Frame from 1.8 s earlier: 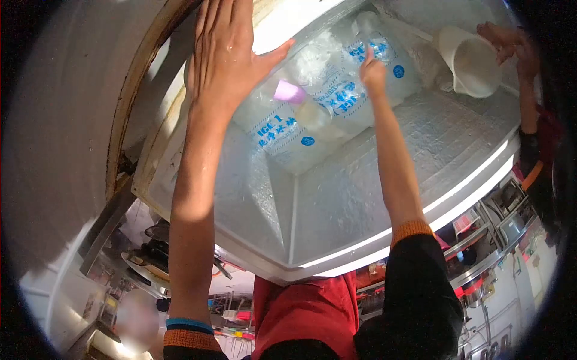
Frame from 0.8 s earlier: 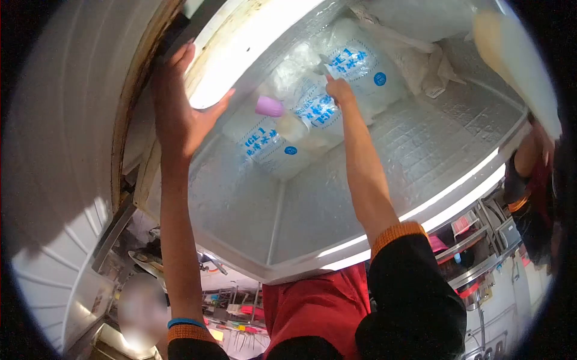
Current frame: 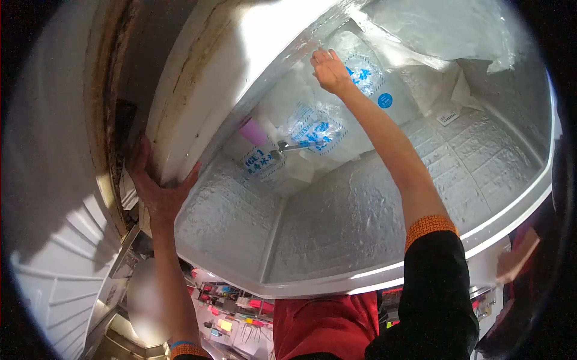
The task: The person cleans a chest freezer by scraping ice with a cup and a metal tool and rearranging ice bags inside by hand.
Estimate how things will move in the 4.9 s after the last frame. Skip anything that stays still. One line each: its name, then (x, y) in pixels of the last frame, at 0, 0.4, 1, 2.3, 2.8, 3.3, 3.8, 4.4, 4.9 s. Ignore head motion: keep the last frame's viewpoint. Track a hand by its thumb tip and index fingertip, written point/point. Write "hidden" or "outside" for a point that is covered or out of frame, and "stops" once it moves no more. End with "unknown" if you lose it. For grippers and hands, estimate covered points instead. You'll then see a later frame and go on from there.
left hand: (193, 164)/(144, 139) (193, 163)/(139, 139) (307, 151)/(306, 141) (327, 76)/(319, 67) (340, 55)/(330, 41) (339, 44)/(336, 38) (343, 40)/(341, 28) (340, 45)/(337, 39) (341, 44)/(337, 42)
right hand: (318, 74)/(315, 62) (315, 67)/(320, 49) (315, 58)/(323, 52) (335, 45)/(345, 36) (337, 46)/(345, 45) (342, 52)/(347, 53) (338, 38)/(336, 31) (340, 43)/(339, 33) (397, 49)/(393, 40)

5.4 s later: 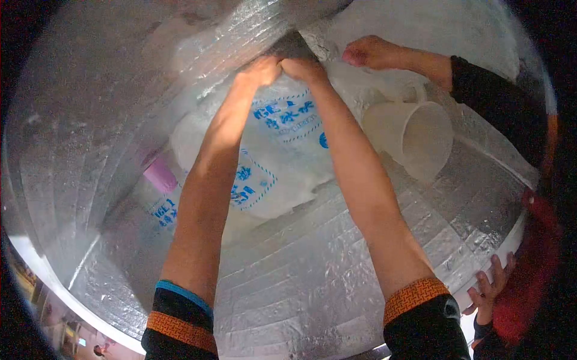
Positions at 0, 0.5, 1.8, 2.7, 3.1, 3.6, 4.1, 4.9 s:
left hand: (279, 65)/(278, 65) (287, 64)/(281, 61) (313, 85)/(311, 81) (309, 91)/(307, 81) (262, 170)/(265, 151) (164, 221)/(154, 213) (233, 301)/(219, 286) (220, 332)/(139, 293)
right hand: (294, 54)/(296, 50) (283, 59)/(288, 55) (322, 259)/(340, 246) (344, 292)/(357, 250) (304, 331)/(299, 279) (281, 311)/(233, 282) (332, 227)/(325, 187) (287, 264)/(230, 234)

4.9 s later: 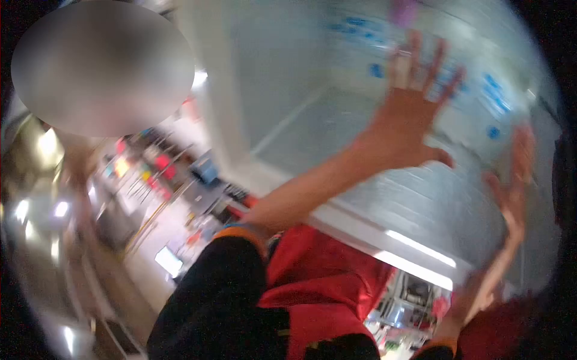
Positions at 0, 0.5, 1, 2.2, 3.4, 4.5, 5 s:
purple plastic cup: (404, 11) (404, 11) (404, 11) (500, 83) (522, 86) (522, 91) (524, 91)
left hand: (447, 163)/(463, 76) (457, 231)/(481, 180) (457, 224)/(441, 185) (448, 65)/(454, 42) unknown
right hand: (492, 168)/(513, 133) (432, 212)/(434, 192) (424, 214)/(425, 207) (497, 85)/(505, 81) (520, 89)/(533, 89) (519, 87)/(532, 95) (521, 80)/(524, 99)

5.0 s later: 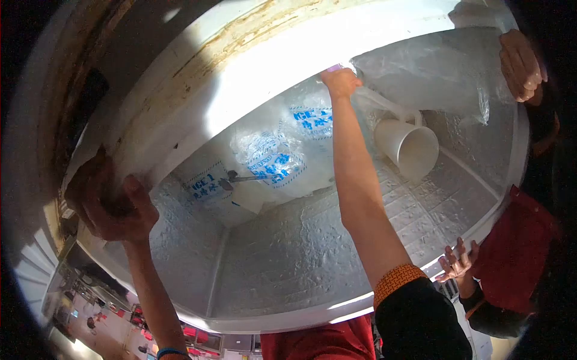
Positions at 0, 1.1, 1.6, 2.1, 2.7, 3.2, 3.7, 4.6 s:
purple plastic cup: (334, 69) hidden (344, 76) (383, 176) (424, 195) (427, 200) (328, 76) hidden
left hand: (125, 175)/(103, 159) (129, 173)/(110, 164) (127, 174)/(109, 164) (357, 171)/(356, 133) (394, 189)/(401, 160) (311, 191)/(308, 176) (217, 253)/(214, 246) (106, 210)/(93, 195)
right hand: (320, 69)/(341, 75) (322, 66)/(334, 75) (347, 79)/(346, 80) (379, 149)/(372, 147) (403, 169)/(400, 168) (408, 165)/(407, 170) (330, 83)/(340, 73) (326, 77)/(330, 60)

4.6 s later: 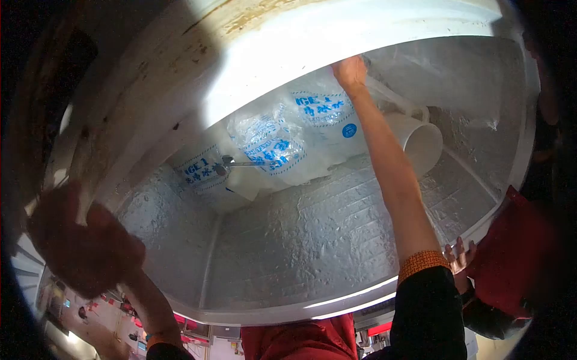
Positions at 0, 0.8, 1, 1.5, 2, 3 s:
left hand: (90, 209)/(75, 192) (93, 124)/(83, 109) (95, 120)/(85, 111) (97, 123)/(89, 111) (93, 121)/(86, 110) (111, 122)/(99, 121)
right hand: (333, 63)/(339, 47) (325, 63)/(338, 50) (326, 63)/(339, 51) (328, 64)/(340, 51) (334, 61)/(335, 61) (352, 82)/(357, 75)

